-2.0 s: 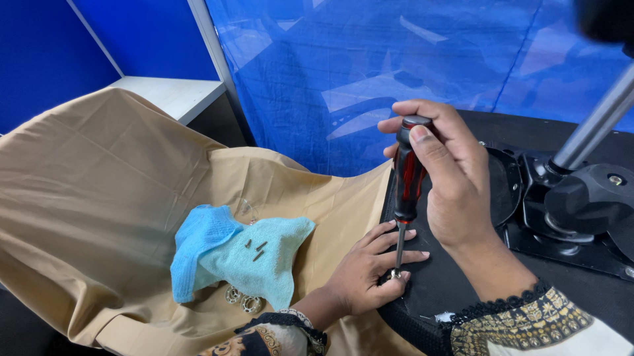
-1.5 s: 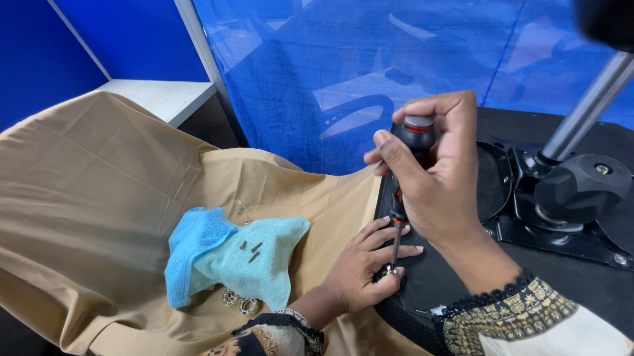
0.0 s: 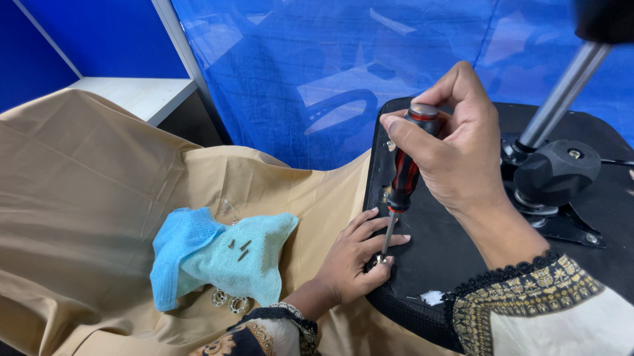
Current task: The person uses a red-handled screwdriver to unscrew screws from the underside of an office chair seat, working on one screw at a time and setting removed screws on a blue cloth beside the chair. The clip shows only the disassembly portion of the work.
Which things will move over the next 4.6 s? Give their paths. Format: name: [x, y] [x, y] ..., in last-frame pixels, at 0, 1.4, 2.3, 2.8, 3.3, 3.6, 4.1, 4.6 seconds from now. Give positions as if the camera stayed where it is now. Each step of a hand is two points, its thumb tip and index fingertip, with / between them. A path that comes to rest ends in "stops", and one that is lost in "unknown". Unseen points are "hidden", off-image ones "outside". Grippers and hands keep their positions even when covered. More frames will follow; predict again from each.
red and black screwdriver: [403, 183] [403, 184] [412, 192] [404, 193] [385, 197] [387, 194] [400, 196] [386, 196]
small metal screw: [381, 260] [390, 269] [381, 270] [383, 273] [377, 279] stops
right hand: [387, 115]/[422, 103] [402, 114]/[392, 96] [445, 105]/[429, 83] [387, 119]/[422, 104] [407, 113]/[368, 109] [383, 119]/[391, 110] [380, 111]/[392, 109] [384, 130]/[372, 112]

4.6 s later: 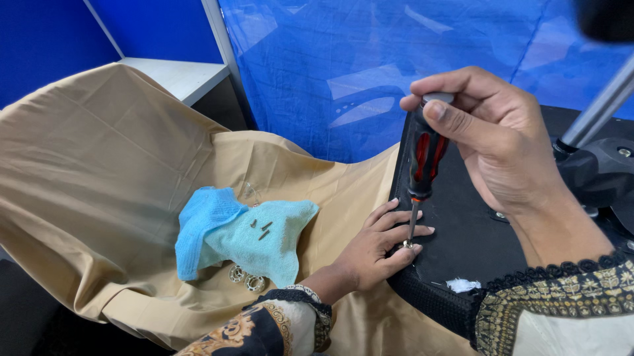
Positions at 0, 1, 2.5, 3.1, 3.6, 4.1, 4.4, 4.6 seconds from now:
red and black screwdriver: [424, 170] [416, 167] [421, 169] [429, 171] [425, 168] [450, 170] [432, 168] [431, 166]
right hand: [429, 105]/[418, 89] [435, 89]/[397, 94] [412, 109]/[425, 91] [406, 102]/[437, 93] [446, 102]/[428, 100] [448, 104]/[491, 94] [474, 97]/[441, 90] [469, 101]/[437, 90]

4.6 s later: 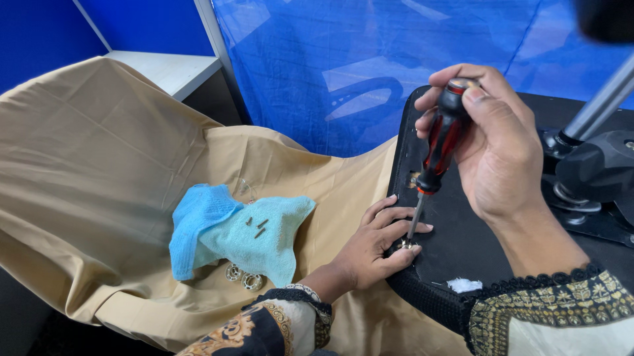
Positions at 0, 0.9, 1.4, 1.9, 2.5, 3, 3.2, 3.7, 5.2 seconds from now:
red and black screwdriver: [434, 163] [437, 168] [438, 169] [442, 167] [424, 163] [449, 168] [447, 168] [441, 164] [450, 172]
right hand: [475, 93]/[441, 82] [488, 80]/[436, 88] [445, 97]/[464, 100] [442, 72]/[450, 81] [440, 82]/[423, 81] [450, 87]/[473, 89] [441, 91]/[457, 79] [450, 104]/[451, 79] [447, 101]/[493, 91]

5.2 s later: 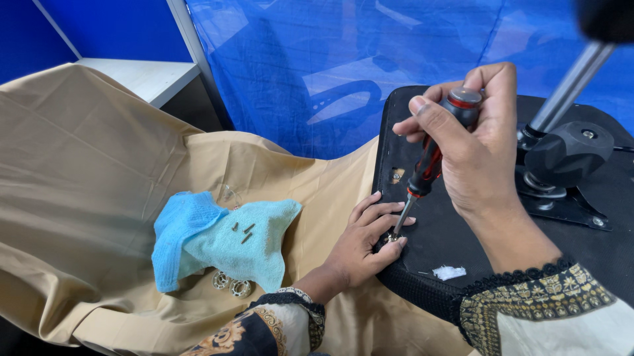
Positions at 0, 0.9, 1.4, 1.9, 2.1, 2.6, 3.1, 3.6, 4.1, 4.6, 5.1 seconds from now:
red and black screwdriver: [427, 166] [422, 162] [418, 161] [416, 166] [425, 165] [421, 166] [423, 164] [428, 168] [425, 165] [412, 166] [420, 168]
right hand: [421, 99]/[462, 90] [430, 98]/[446, 92] [421, 102]/[440, 100] [405, 101]/[449, 103] [417, 96]/[463, 83] [449, 81]/[421, 94] [452, 92]/[426, 81] [422, 92]/[451, 88] [469, 90]/[431, 94] [406, 101]/[425, 90] [415, 97]/[437, 91]

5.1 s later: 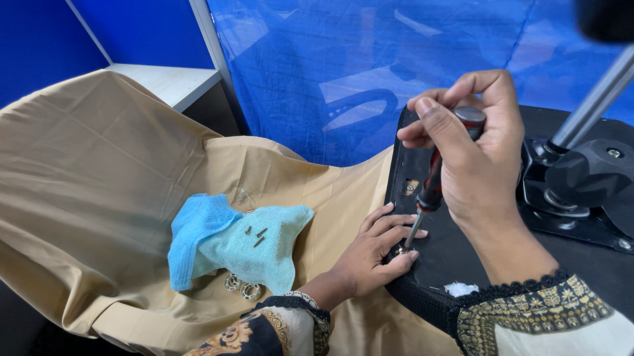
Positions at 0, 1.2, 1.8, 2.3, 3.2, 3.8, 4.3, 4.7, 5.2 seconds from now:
red and black screwdriver: [434, 180] [419, 178] [428, 182] [423, 177] [440, 181] [431, 177] [437, 173] [441, 173] [430, 171]
left hand: [413, 260]/[423, 236] [413, 259]/[422, 235] [417, 272]/[421, 235] [409, 236]/[424, 233] [414, 202]/[417, 219] [413, 207]/[394, 219] stops
right hand: [431, 110]/[454, 105] [410, 114]/[441, 101] [403, 119]/[425, 108] [446, 110]/[414, 107] [423, 120]/[458, 106] [431, 121]/[461, 109] [474, 96]/[440, 97] [433, 107]/[469, 93] [459, 95]/[422, 106]

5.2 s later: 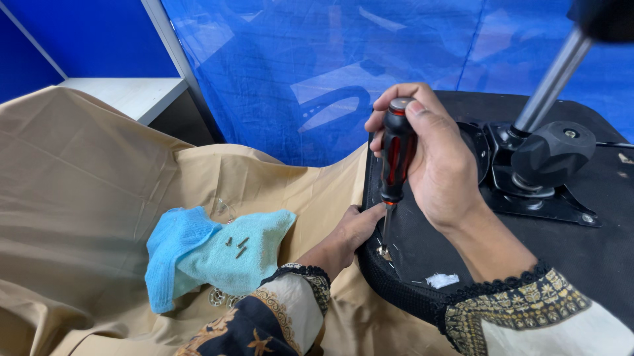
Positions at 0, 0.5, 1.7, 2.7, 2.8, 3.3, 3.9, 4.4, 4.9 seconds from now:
red and black screwdriver: [393, 172] [404, 180] [419, 183] [402, 179] [407, 181] [409, 173] [421, 174] [396, 173] [406, 178]
right hand: [413, 96]/[381, 107] [386, 127]/[431, 111] [407, 120]/[449, 99] [395, 123]/[427, 112] [381, 122]/[429, 118] [444, 81]/[415, 102] [408, 108]/[441, 93] [405, 102]/[393, 98] [431, 105]/[418, 99]

